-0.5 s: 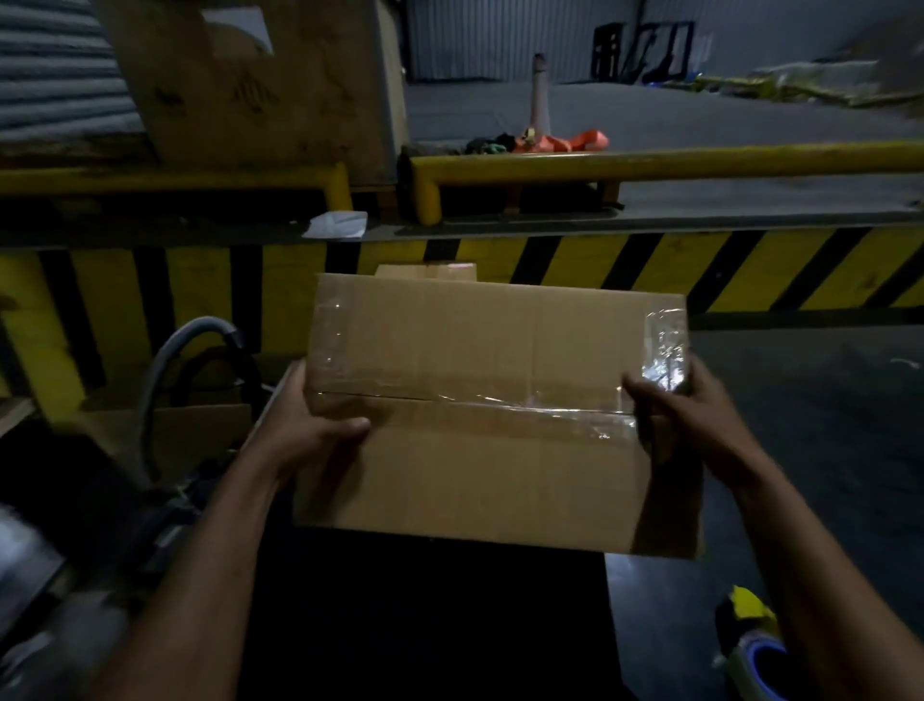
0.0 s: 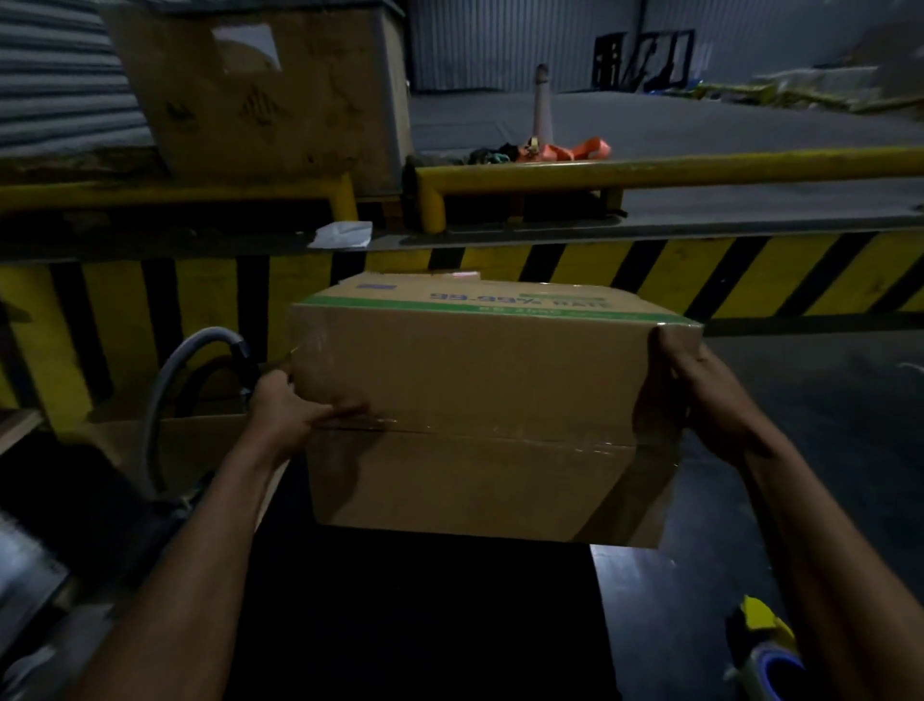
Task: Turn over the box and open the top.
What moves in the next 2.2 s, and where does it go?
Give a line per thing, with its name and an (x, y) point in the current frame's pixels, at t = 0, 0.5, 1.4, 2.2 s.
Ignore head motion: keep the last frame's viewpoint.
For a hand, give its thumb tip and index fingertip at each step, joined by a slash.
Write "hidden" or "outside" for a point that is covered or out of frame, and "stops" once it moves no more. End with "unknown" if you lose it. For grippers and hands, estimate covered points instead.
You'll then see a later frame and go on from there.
cardboard box with blue and green print: (491, 405) (482, 372) (475, 448) (487, 473)
left hand: (358, 402)/(325, 376) (336, 381)/(315, 355) (370, 475)/(350, 437) (369, 493)/(351, 476)
right hand: (664, 331)/(643, 328) (639, 370)/(662, 355) (610, 458)/(615, 426) (623, 495)/(627, 478)

